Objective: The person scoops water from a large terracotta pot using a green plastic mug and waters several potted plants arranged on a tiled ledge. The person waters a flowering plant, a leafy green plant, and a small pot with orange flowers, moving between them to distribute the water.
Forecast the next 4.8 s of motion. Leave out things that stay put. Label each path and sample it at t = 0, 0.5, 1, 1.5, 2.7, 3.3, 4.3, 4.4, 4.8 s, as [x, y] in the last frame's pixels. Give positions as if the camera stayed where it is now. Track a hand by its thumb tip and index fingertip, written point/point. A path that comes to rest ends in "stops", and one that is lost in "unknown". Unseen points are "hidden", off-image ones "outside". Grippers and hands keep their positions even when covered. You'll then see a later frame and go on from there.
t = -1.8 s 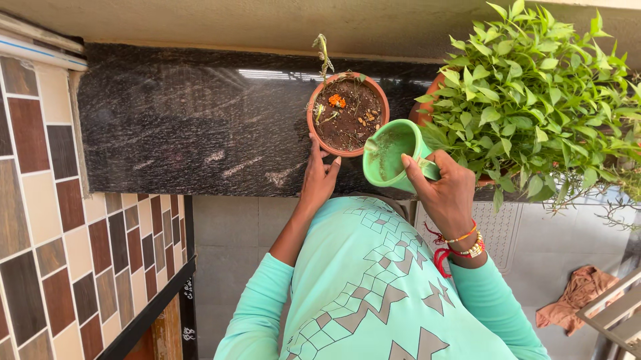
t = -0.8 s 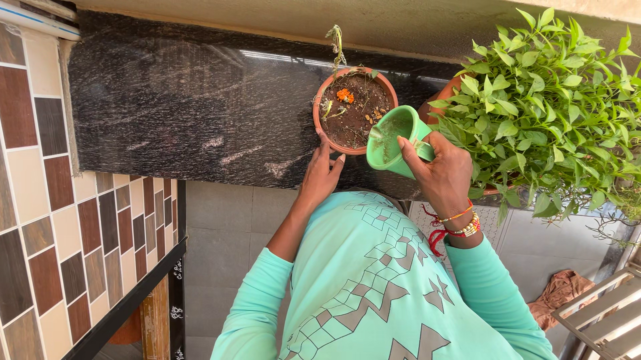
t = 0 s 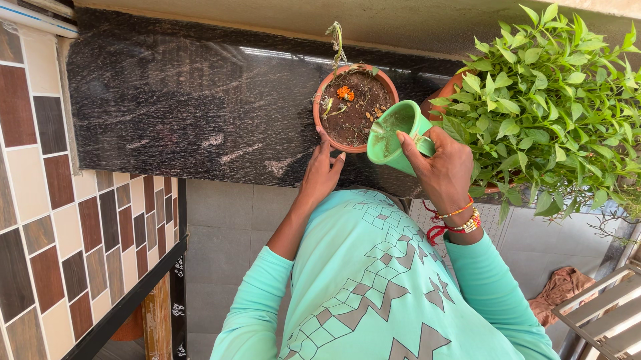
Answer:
green plastic mug: [400, 138] [400, 134] [405, 122] [408, 109] [412, 132] [422, 136] [421, 139] [419, 141] [424, 138]
right hand: [399, 138]/[426, 153] [398, 134]/[427, 152] [401, 123]/[424, 134] [415, 110]/[439, 129] [418, 139]/[440, 150] [420, 146]/[450, 157] [412, 151]/[441, 157] [408, 153]/[440, 162] [418, 149]/[444, 153]

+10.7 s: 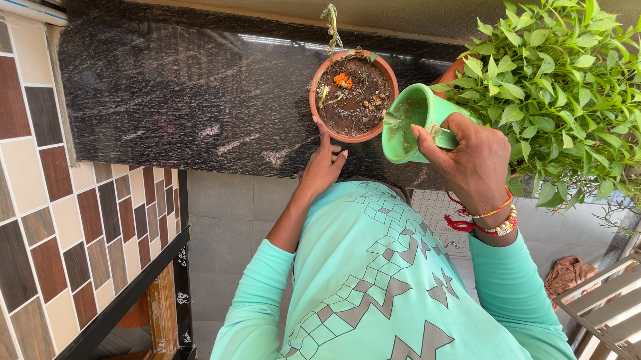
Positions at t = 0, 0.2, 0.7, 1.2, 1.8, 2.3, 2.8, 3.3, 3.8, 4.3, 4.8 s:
green plastic mug: [424, 123] [425, 124] [447, 150] [606, 247] outside outside outside outside outside outside outside
left hand: [344, 151]/[311, 118] [345, 151]/[311, 118] [343, 152]/[309, 119] [369, 158]/[355, 139] [455, 191]/[453, 169] [458, 191]/[449, 170] [453, 193]/[447, 173] [450, 195]/[443, 173] [448, 198]/[440, 171] [442, 201]/[434, 176] [438, 199]/[431, 178]
right hand: [412, 131]/[443, 140] [415, 134]/[442, 139] [472, 164]/[489, 177] [632, 275]/[624, 266] outside outside outside outside outside outside outside

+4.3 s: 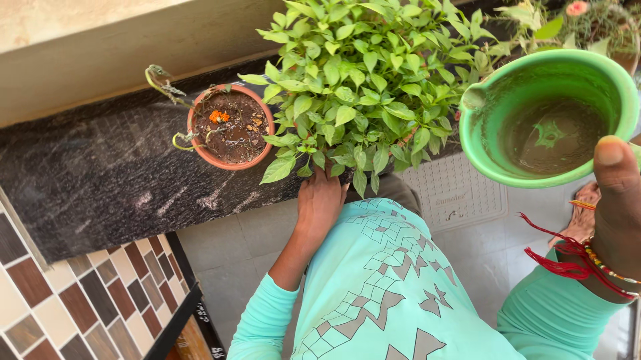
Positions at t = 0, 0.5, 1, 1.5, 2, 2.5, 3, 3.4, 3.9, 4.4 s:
green plastic mug: [550, 119] [594, 156] outside outside outside outside outside outside outside outside
left hand: [346, 187]/[330, 166] [344, 185]/[329, 168] [373, 175]/[347, 167] [519, 179]/[491, 162] [577, 155]/[557, 142] [614, 118]/[591, 104] [619, 115]/[577, 100] [619, 116]/[582, 95] [621, 115]/[579, 98] [623, 117]/[578, 101]
right hand: [601, 149]/[587, 110] outside outside outside outside outside outside outside outside outside

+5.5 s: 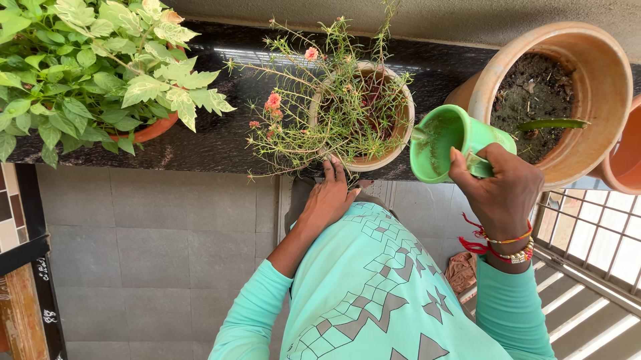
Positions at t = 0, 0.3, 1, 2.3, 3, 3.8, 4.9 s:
green plastic mug: [458, 144] [459, 138] [456, 148] [448, 151] [455, 153] [457, 157] [486, 157]
right hand: [452, 155]/[477, 168] [448, 149]/[476, 164] [457, 158]/[481, 172] [434, 172]/[465, 181] [451, 169]/[481, 183] [469, 168]/[488, 180] [466, 175]/[503, 183]

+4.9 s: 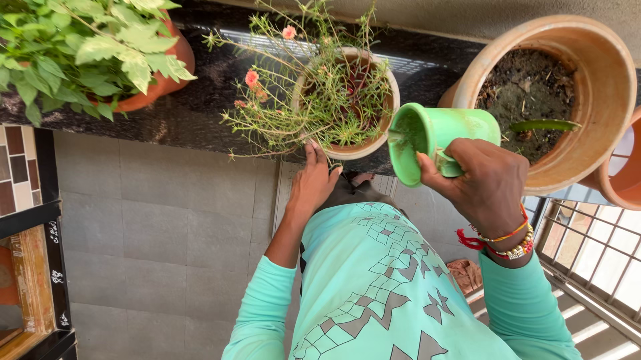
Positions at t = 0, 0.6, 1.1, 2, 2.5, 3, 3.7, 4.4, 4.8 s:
green plastic mug: [441, 141] [401, 125] [458, 186] outside outside outside outside outside outside
left hand: [339, 167]/[315, 144] [337, 170]/[312, 143] [338, 169]/[313, 145] [469, 201]/[466, 161] [467, 198]/[458, 160] [467, 197]/[457, 158] [468, 199]/[454, 160] [471, 193]/[450, 159] [472, 193]/[450, 159]
right hand: [420, 160]/[456, 170] [409, 136]/[438, 147] [482, 201]/[498, 217] [638, 220]/outside outside outside outside outside outside

